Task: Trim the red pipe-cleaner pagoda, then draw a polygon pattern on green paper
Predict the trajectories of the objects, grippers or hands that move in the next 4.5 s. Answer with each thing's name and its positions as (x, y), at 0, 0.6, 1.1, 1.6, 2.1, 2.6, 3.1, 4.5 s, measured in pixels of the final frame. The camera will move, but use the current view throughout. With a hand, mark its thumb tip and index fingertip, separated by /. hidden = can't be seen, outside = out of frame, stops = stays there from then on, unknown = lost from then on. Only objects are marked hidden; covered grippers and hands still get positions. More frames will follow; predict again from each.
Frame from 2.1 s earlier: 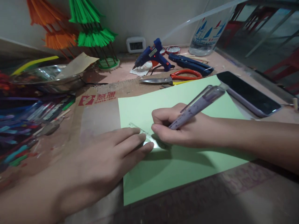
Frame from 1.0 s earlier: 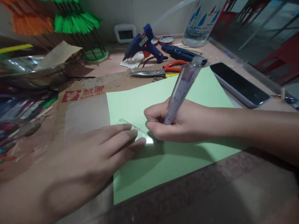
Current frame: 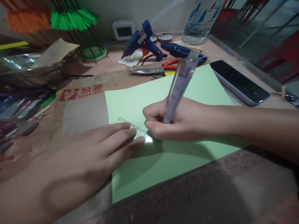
purple pen: (180, 88) (178, 90) (171, 95) (169, 98) (171, 88) (169, 91) (166, 86) (165, 154)
small clear triangle ruler: (137, 133) (137, 133) (137, 132) (138, 133) (137, 134) (127, 151) (117, 141) (126, 156)
light green paper sheet: (171, 142) (171, 142) (171, 142) (171, 142) (171, 142) (175, 130) (173, 129) (169, 178)
left hand: (116, 151)/(140, 146) (112, 150)/(140, 143) (112, 151)/(141, 141) (113, 148)/(141, 140) (120, 149)/(140, 141) (123, 155)/(127, 138) (112, 147)/(109, 143) (116, 188)/(127, 167)
right hand: (148, 127)/(167, 127) (148, 127)/(167, 127) (148, 128)/(166, 127) (149, 127)/(165, 127) (140, 107)/(157, 113) (161, 104)/(160, 89) (163, 92)/(161, 84) (138, 156)/(149, 146)

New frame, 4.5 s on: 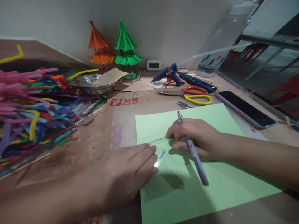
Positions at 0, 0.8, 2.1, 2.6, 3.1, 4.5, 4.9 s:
purple pen: (192, 149) (188, 150) (191, 143) (191, 142) (190, 142) (191, 139) (190, 139)
small clear triangle ruler: (160, 149) (153, 137) (160, 130) stops
light green paper sheet: (196, 166) (201, 157) (197, 150) stops
left hand: (154, 171)/(156, 161) (146, 116)/(150, 102) unknown
right hand: (172, 148)/(178, 144) (174, 157)/(171, 149) (176, 135)/(172, 133) (177, 134)/(172, 132) (177, 133)/(174, 134) (179, 132)/(171, 131) (180, 132)/(172, 131)

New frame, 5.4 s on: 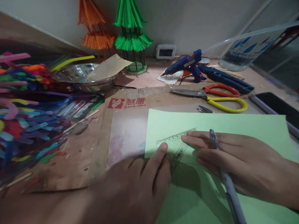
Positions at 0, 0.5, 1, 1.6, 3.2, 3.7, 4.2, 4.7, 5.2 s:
purple pen: (226, 176) (263, 133) (197, 109) (205, 122) (204, 108) (196, 93) (191, 115) (176, 118) (183, 123)
small clear triangle ruler: (174, 147) (175, 147) (175, 152) (174, 154) (172, 153) (174, 153) (178, 157) (183, 163) (180, 159)
light green paper sheet: (224, 177) (224, 177) (224, 177) (224, 177) (224, 177) (224, 177) (225, 184) (233, 187) (237, 193)
left hand: (153, 183)/(166, 162) (154, 180)/(167, 160) (153, 183)/(168, 161) (159, 187)/(171, 157) (142, 178)/(165, 159) (145, 180)/(167, 164) unknown
right hand: (207, 158)/(190, 153) (211, 140)/(180, 140) (153, 128)/(172, 132) (153, 135)/(172, 137) (167, 127)/(186, 127) (160, 113)/(171, 119) (176, 119)/(179, 107) (166, 124)/(166, 110) (174, 117)/(177, 111)

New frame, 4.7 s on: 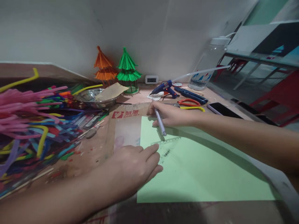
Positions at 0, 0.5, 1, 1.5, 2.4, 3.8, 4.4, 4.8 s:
purple pen: (159, 121) (164, 124) (183, 121) (182, 137) (183, 136) hidden (183, 135) (183, 135)
small clear triangle ruler: (165, 147) (164, 146) (162, 141) (161, 137) stops
light green paper sheet: (199, 161) (203, 166) (201, 175) (192, 168) stops
left hand: (160, 166)/(155, 159) (159, 170)/(154, 157) (157, 160)/(157, 148) (155, 157)/(158, 145) (152, 162)/(158, 145) (154, 159)/(158, 144) (154, 157)/(158, 144) (154, 156)/(159, 143)
right hand: (153, 125)/(152, 116) (159, 120)/(159, 116) (171, 122)/(177, 117) (169, 135)/(171, 131) (170, 135)/(170, 131) unknown

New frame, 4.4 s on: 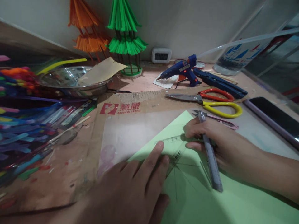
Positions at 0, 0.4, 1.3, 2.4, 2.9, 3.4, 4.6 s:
purple pen: (210, 152) (210, 153) (210, 153) (210, 152) (210, 152) (210, 152) (257, 127)
right hand: (187, 144)/(188, 142) (186, 145)/(187, 141) (186, 146)/(185, 142) (187, 145)/(185, 141) (187, 144)/(186, 141) (187, 145)/(185, 141) (170, 129)/(161, 136)

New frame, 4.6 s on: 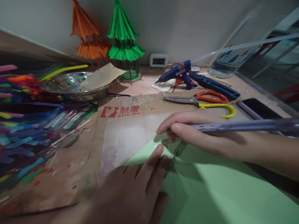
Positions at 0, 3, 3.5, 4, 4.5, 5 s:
purple pen: (243, 126) (201, 104) (193, 112) (191, 114) (198, 104) (214, 153)
small clear triangle ruler: (171, 149) (171, 151) (171, 155) (171, 155) (178, 160) (176, 172)
light green paper sheet: (210, 190) (210, 190) (210, 190) (210, 190) (210, 190) (229, 222)
left hand: (159, 188)/(166, 158) (155, 186)/(165, 159) (160, 189)/(167, 158) (158, 188)/(165, 159) (154, 195)/(169, 175) (142, 169)/(126, 159)
right hand: (167, 130)/(159, 137) (154, 128)/(172, 130) (149, 134)/(168, 135) (148, 134)/(167, 136) (149, 119)/(159, 122) (183, 150)/(184, 134)

